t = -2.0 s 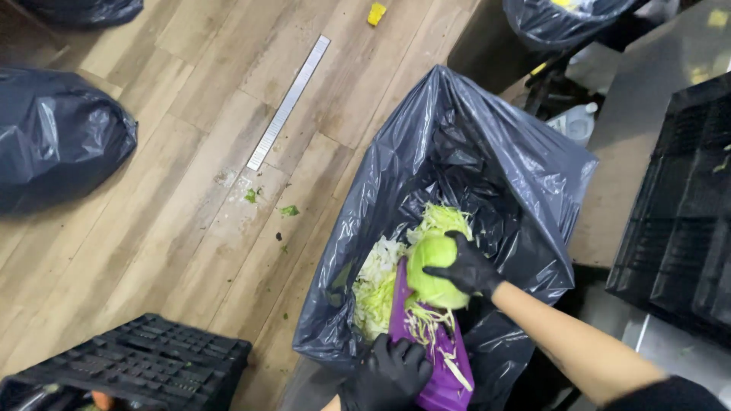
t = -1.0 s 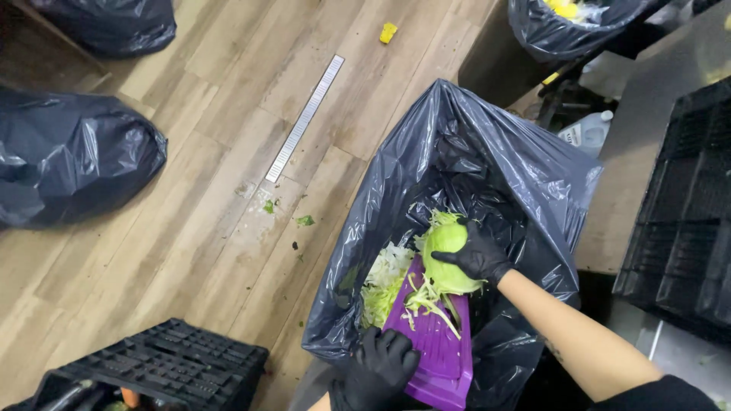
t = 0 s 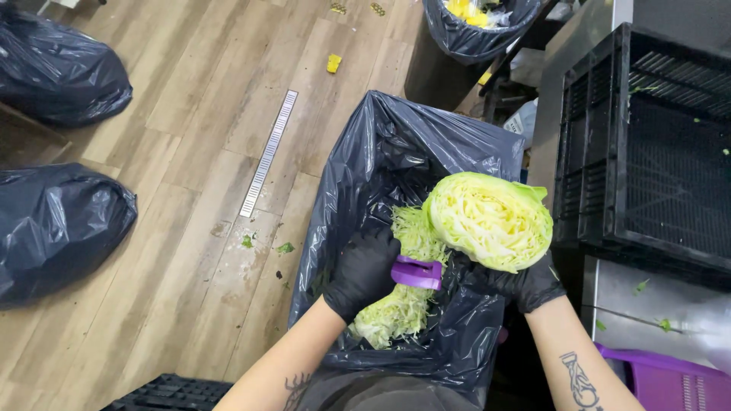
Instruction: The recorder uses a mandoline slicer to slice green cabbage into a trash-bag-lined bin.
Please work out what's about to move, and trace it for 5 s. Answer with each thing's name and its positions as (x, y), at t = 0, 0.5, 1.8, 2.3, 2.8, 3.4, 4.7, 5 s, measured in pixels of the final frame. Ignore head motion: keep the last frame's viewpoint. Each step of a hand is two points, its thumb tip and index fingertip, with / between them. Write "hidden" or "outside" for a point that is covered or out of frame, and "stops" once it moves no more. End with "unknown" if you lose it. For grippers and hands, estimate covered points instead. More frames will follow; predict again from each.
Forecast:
green cabbage head: (490, 221) (412, 292) (396, 246) (440, 236) (413, 275) (408, 290) (379, 236) (403, 290)
purple mandoline slicer: (416, 273) (398, 325) (392, 316) (387, 302) (388, 308) (376, 309) (384, 309) (382, 314)
left hand: (389, 271)/(391, 256) (401, 366)/(399, 352) (382, 357)/(383, 344) (372, 335)/(375, 319) (378, 339)/(378, 316) (377, 348)/(370, 331) (380, 346)/(378, 339) (383, 339)/(379, 330)
right hand: (497, 215)/(475, 213) (404, 285)/(420, 251) (386, 249)/(412, 219) (468, 204)/(454, 203) (415, 282)/(423, 239) (405, 305)/(416, 248) (370, 262)/(395, 220) (398, 302)/(412, 242)

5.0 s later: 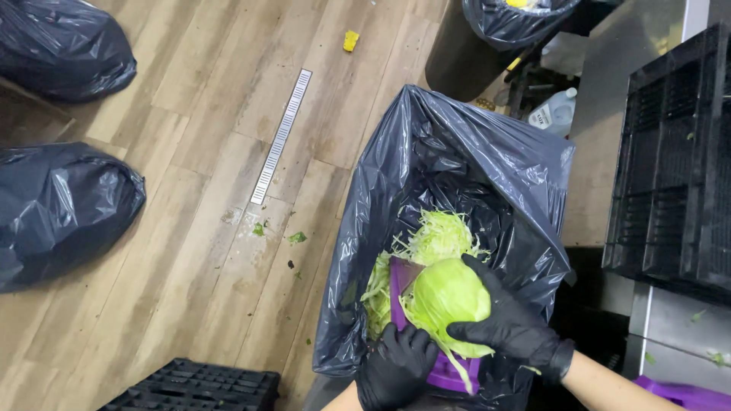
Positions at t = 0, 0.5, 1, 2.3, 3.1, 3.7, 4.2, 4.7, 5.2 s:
green cabbage head: (449, 304) (432, 239) (467, 301) (449, 287) (426, 251) (420, 250) (502, 239) (474, 301) (433, 236)
purple mandoline slicer: (425, 328) (429, 328) (439, 330) (432, 324) (433, 321) (430, 328) (437, 314) (442, 316) (438, 310)
left hand: (426, 355)/(422, 345) (414, 376)/(418, 363) (434, 358)/(432, 346) (430, 360)/(429, 349) (428, 359)/(427, 345) (422, 357)/(420, 347) (405, 322)/(411, 301) (433, 355)/(433, 335) (430, 351)/(430, 338)
right hand: (444, 318)/(459, 251) (424, 252)/(446, 217) (468, 324)/(490, 256) (443, 296)/(459, 254) (419, 259)/(441, 231) (411, 257)/(433, 229) (525, 230)/(514, 223) (477, 317)/(499, 267) (422, 252)/(453, 220)

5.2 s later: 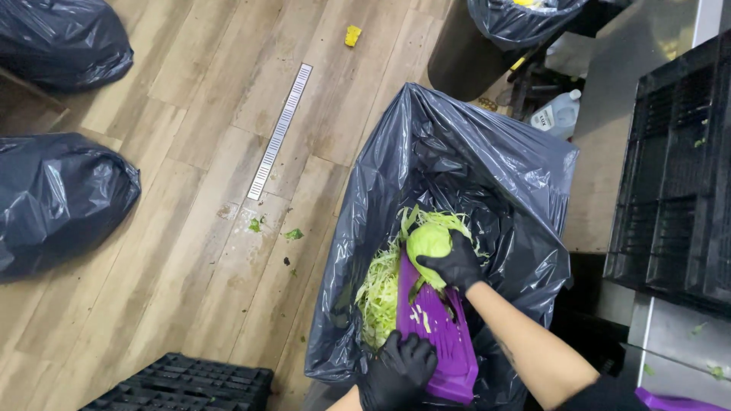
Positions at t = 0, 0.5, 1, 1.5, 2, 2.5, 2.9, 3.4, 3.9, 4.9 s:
green cabbage head: (431, 250) (451, 289) (466, 310) (462, 306) (457, 308) (452, 308) (457, 313) (447, 293) (434, 246) (501, 271)
left hand: (426, 366)/(425, 354) (432, 349)/(431, 337) (430, 351)/(428, 340) (430, 347)/(428, 337) (429, 353)/(426, 344) (432, 360)/(432, 347) (429, 355)/(426, 344) (425, 348)/(424, 334) (419, 361)/(423, 342) (414, 376)/(429, 332)
right hand: (419, 266)/(451, 235) (447, 297)/(466, 257) (453, 315)/(473, 265) (453, 315)/(461, 263) (446, 319)/(459, 264) (447, 324)/(458, 266) (453, 329)/(455, 269) (445, 313)/(451, 260) (427, 265)/(448, 226) (555, 266)/(523, 260)

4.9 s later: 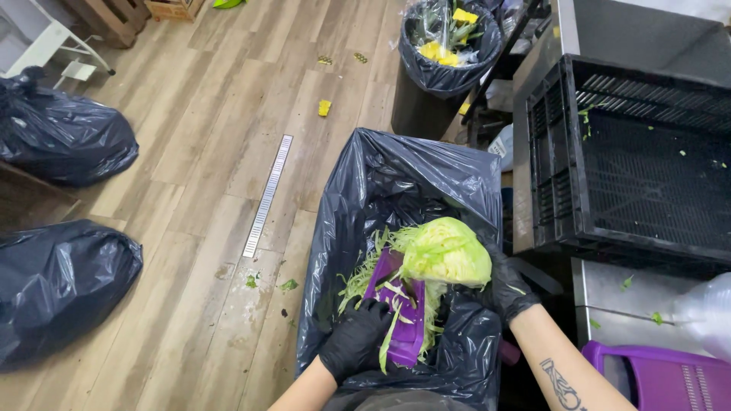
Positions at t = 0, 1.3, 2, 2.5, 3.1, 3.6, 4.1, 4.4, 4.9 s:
green cabbage head: (447, 252) (406, 305) (402, 278) (416, 305) (466, 301) (471, 309) (431, 304) (413, 281) (431, 303)
purple mandoline slicer: (396, 308) (369, 333) (369, 333) (369, 333) (377, 315) (403, 313) (413, 320) (418, 327) (411, 319)
left hand: (385, 354)/(393, 311) (404, 275)/(408, 266) (373, 251)/(360, 217) (382, 268)/(399, 269) (363, 354)/(336, 319) (384, 319)/(382, 311) (405, 335)/(411, 332) (408, 346)/(415, 340) (404, 336)/(410, 336)
right hand: (485, 238)/(463, 240) (424, 291)/(424, 280) (402, 299)/(427, 275) (446, 328)/(459, 271) (477, 300)/(477, 278) (480, 296)/(493, 268) (420, 294)/(435, 262) (402, 271)/(421, 247) (415, 289)/(423, 261)

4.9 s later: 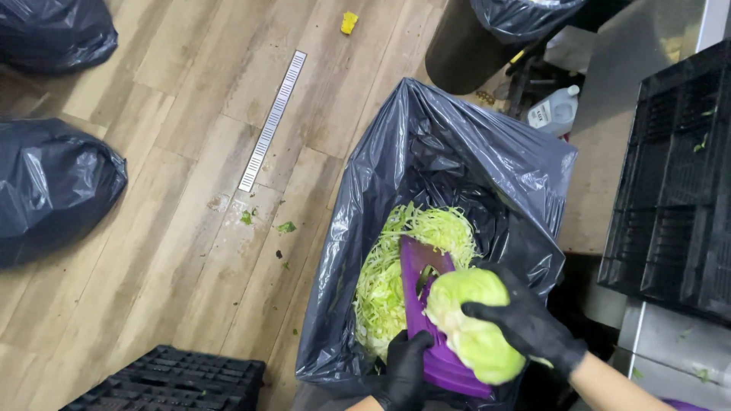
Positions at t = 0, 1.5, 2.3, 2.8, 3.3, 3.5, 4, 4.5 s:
green cabbage head: (475, 322) (504, 320) (481, 308) (466, 291) (459, 252) (467, 305) (466, 278) (464, 267)
purple mandoline slicer: (437, 319) (428, 319) (420, 312) (419, 309) (426, 309) (419, 316) (429, 313) (434, 317)
left hand: (429, 340)/(434, 338) (412, 339)/(411, 313) (416, 329)/(410, 310) (419, 323)/(415, 305) (425, 323)/(419, 307) (420, 320)/(416, 305) (436, 332)/(425, 318) (440, 337)/(430, 323)
right hand: (461, 304)/(472, 265) (519, 319)/(507, 271) (473, 302)/(474, 250) (463, 295)/(464, 246) (449, 260)/(457, 222) (458, 295)/(451, 242) (455, 287)/(456, 243) (448, 267)/(455, 233)

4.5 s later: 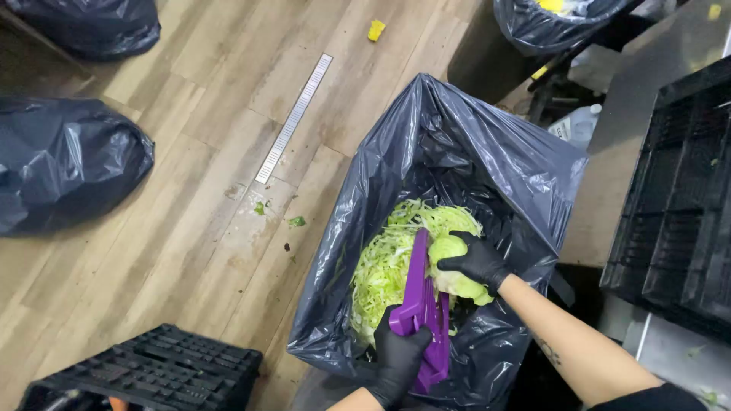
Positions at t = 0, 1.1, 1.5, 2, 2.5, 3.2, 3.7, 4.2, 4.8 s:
green cabbage head: (456, 267) (489, 282) (466, 306) (452, 318) (457, 292) (460, 288) (458, 266) (450, 283) (456, 272)
purple mandoline slicer: (423, 311) (417, 327) (399, 305) (392, 305) (395, 309) (403, 319) (398, 312) (398, 309) (404, 316)
left hand: (426, 329)/(418, 315) (413, 334)/(410, 312) (397, 288)/(396, 289) (376, 292)/(381, 284) (378, 294)/(381, 290) (402, 309)/(400, 300) (385, 302)/(385, 295) (394, 300)/(394, 297) (394, 297)/(395, 294)
right hand: (440, 266)/(449, 234) (480, 275)/(483, 245) (455, 310)/(450, 266) (465, 343)/(473, 306) (458, 316)/(478, 292) (472, 303)/(478, 277) (452, 276)/(482, 260) (449, 291)/(478, 267) (445, 278)/(476, 253)

